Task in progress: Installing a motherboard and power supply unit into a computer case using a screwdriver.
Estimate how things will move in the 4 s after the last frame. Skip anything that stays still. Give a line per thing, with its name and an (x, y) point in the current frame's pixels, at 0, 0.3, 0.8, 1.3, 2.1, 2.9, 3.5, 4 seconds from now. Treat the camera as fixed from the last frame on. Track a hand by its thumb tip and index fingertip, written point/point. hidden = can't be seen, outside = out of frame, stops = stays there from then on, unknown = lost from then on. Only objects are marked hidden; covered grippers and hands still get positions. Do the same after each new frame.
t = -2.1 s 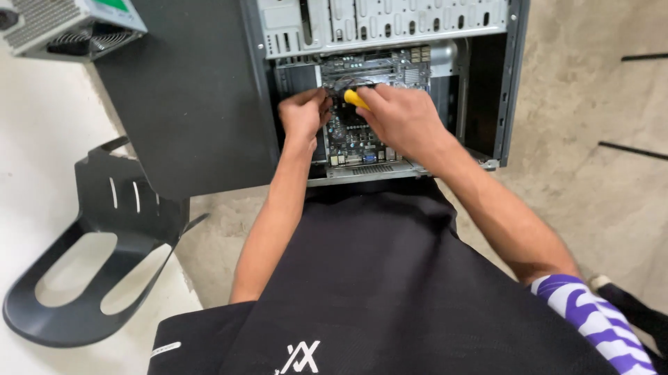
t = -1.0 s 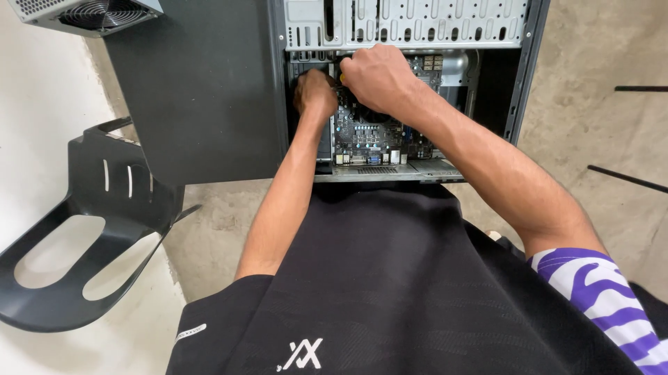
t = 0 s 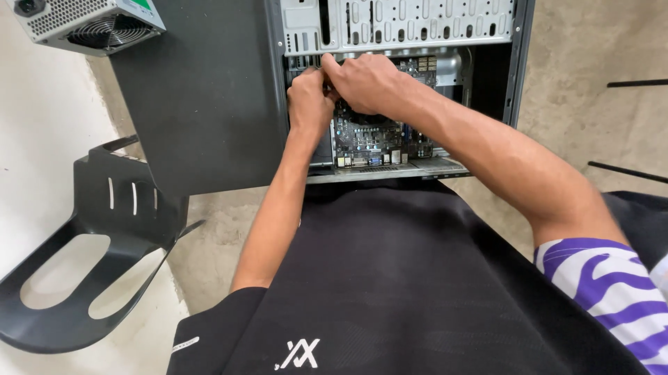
left hand: (329, 87)/(326, 90) (324, 85)/(325, 82) (329, 84)/(340, 69) (329, 86)/(333, 86) (322, 81)/(335, 71) (320, 70)/(331, 78) (341, 90)/(341, 96) (318, 103)/(325, 99)
right hand: (343, 78)/(340, 72) (336, 71)/(345, 82) (330, 74)/(345, 72) (328, 69)/(345, 66) (326, 75)/(347, 63) (330, 84)/(349, 78) (340, 85)/(361, 86) (328, 71)/(342, 74)

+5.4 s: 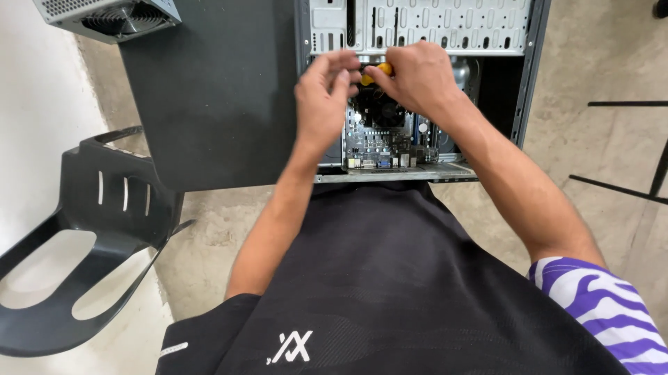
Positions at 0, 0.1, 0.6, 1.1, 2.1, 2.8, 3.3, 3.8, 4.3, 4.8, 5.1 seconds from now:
yellow-handled screwdriver: (372, 75) (382, 76) (444, 98) (430, 97) (370, 77) (365, 81) (360, 85) (364, 88) (367, 92) stops
left hand: (347, 72)/(355, 54) (353, 86)/(360, 67) (339, 85)/(340, 81) (335, 86)/(341, 82) (335, 92)/(345, 82) (339, 91)/(342, 82) (336, 86)/(344, 88) (335, 85)/(343, 89) (343, 80)/(346, 79) (339, 77)/(338, 77) (341, 82)/(340, 80)
right hand: (367, 69)/(394, 78) (381, 69)/(408, 84) (476, 98)/(469, 107) (456, 94)/(453, 102) (371, 73)/(379, 73) (359, 90)/(368, 75) (376, 83)/(359, 75) (376, 84)/(358, 77) (371, 95)/(375, 91) (367, 98)/(376, 87) (370, 95)/(380, 93)

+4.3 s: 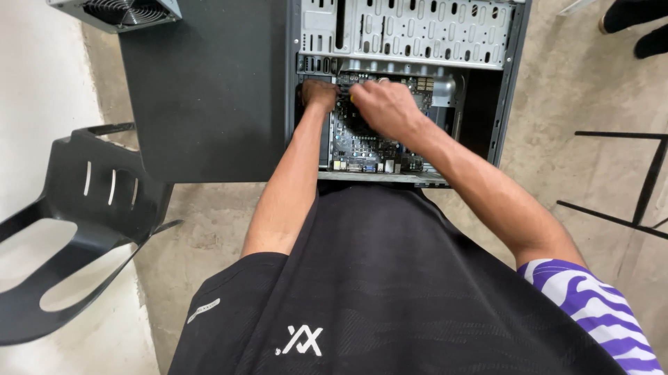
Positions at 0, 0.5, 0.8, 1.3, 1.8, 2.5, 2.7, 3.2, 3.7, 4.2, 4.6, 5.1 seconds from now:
yellow-handled screwdriver: (353, 98) (358, 98) (353, 99) (354, 96) (357, 97) (389, 98) (407, 107) (372, 133) (356, 145) (352, 146) stops
left hand: (334, 89)/(338, 88) (332, 86)/(331, 86) (334, 91)/(333, 90) (333, 100)/(337, 92) (327, 99)/(332, 94) (343, 87)/(340, 77) (360, 102)/(360, 93) (339, 139)/(344, 135) (335, 160)/(320, 144) (333, 163)/(322, 148) (326, 165)/(314, 143) (351, 159)/(351, 137)
right hand: (357, 101)/(361, 98) (353, 104)/(362, 94) (355, 100)/(364, 99) (364, 98)/(356, 93) (367, 96)/(358, 98) (396, 104)/(391, 93) (417, 111)/(423, 99) (375, 135)/(376, 125) (356, 148)/(356, 138) (351, 150)/(352, 140) (350, 150)/(351, 143) (342, 148)/(358, 144)

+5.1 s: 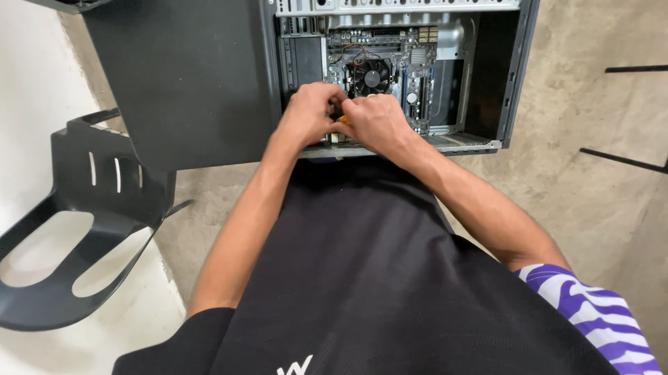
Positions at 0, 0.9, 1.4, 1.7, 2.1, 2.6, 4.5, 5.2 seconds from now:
left hand: (347, 133)/(345, 108) (335, 131)/(354, 82) (331, 132)/(360, 87) (337, 134)/(359, 87) (335, 135)/(365, 86) (329, 133)/(356, 82) outside (228, 108)/(231, 108)
right hand: (337, 121)/(354, 115) (337, 124)/(341, 117) (330, 129)/(335, 124) (332, 133)/(343, 117) (343, 137)/(341, 115) (336, 130)/(344, 125) (344, 122)/(346, 124) (348, 131)/(353, 127)

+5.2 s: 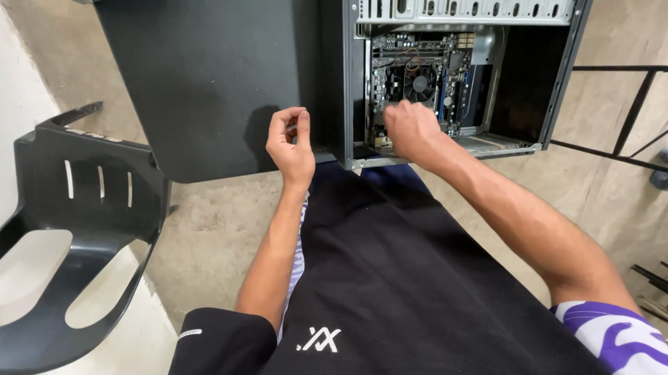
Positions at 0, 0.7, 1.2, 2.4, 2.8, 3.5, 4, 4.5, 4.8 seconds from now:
yellow-handled screwdriver: hidden hidden hidden hidden (412, 125) (536, 178) (569, 176) (560, 166) (569, 153)
small silver screw: hidden hidden hidden hidden hidden (470, 148) (512, 145) (515, 135) (539, 126)
left hand: (302, 111)/(303, 111) (296, 121)/(299, 121) (301, 123)/(302, 123) (308, 126)/(309, 126) (311, 124)/(311, 122) (464, 144)/(464, 141) (514, 141)/(508, 139) (517, 133)/(515, 128) (538, 126)/(543, 118)
right hand: (395, 131)/(400, 126) (398, 136)/(402, 128) (398, 130)/(396, 116) (400, 130)/(395, 110) (418, 130)/(419, 117) (544, 184)/(547, 177) (582, 180)/(586, 174) (570, 168)/(571, 162) (570, 154)/(565, 150)

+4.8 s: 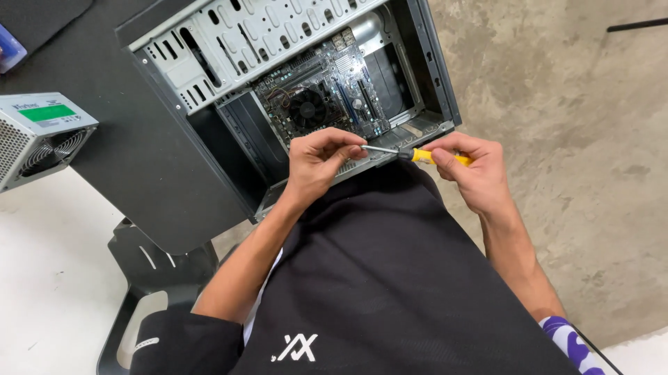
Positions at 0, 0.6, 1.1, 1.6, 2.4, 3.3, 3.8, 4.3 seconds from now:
yellow-handled screwdriver: (420, 155) (412, 155) (415, 159) (390, 72) (368, 61) hidden hidden hidden
small silver screw: (363, 147) (354, 138) (357, 143) (351, 59) hidden hidden hidden hidden
left hand: (364, 147)/(364, 138) (349, 133)/(354, 128) (355, 143)/(356, 135) (347, 65)/(353, 58) (329, 66)/(345, 62) (331, 78)/(347, 57) (354, 73)/(349, 74) (348, 69)/(354, 66)
right hand: (432, 151)/(426, 148) (422, 155)/(419, 145) (425, 158)/(421, 149) (384, 74)/(402, 79) (360, 63)/(372, 59) (353, 59)/(362, 49) (349, 62)/(359, 49) (353, 50)/(349, 42)

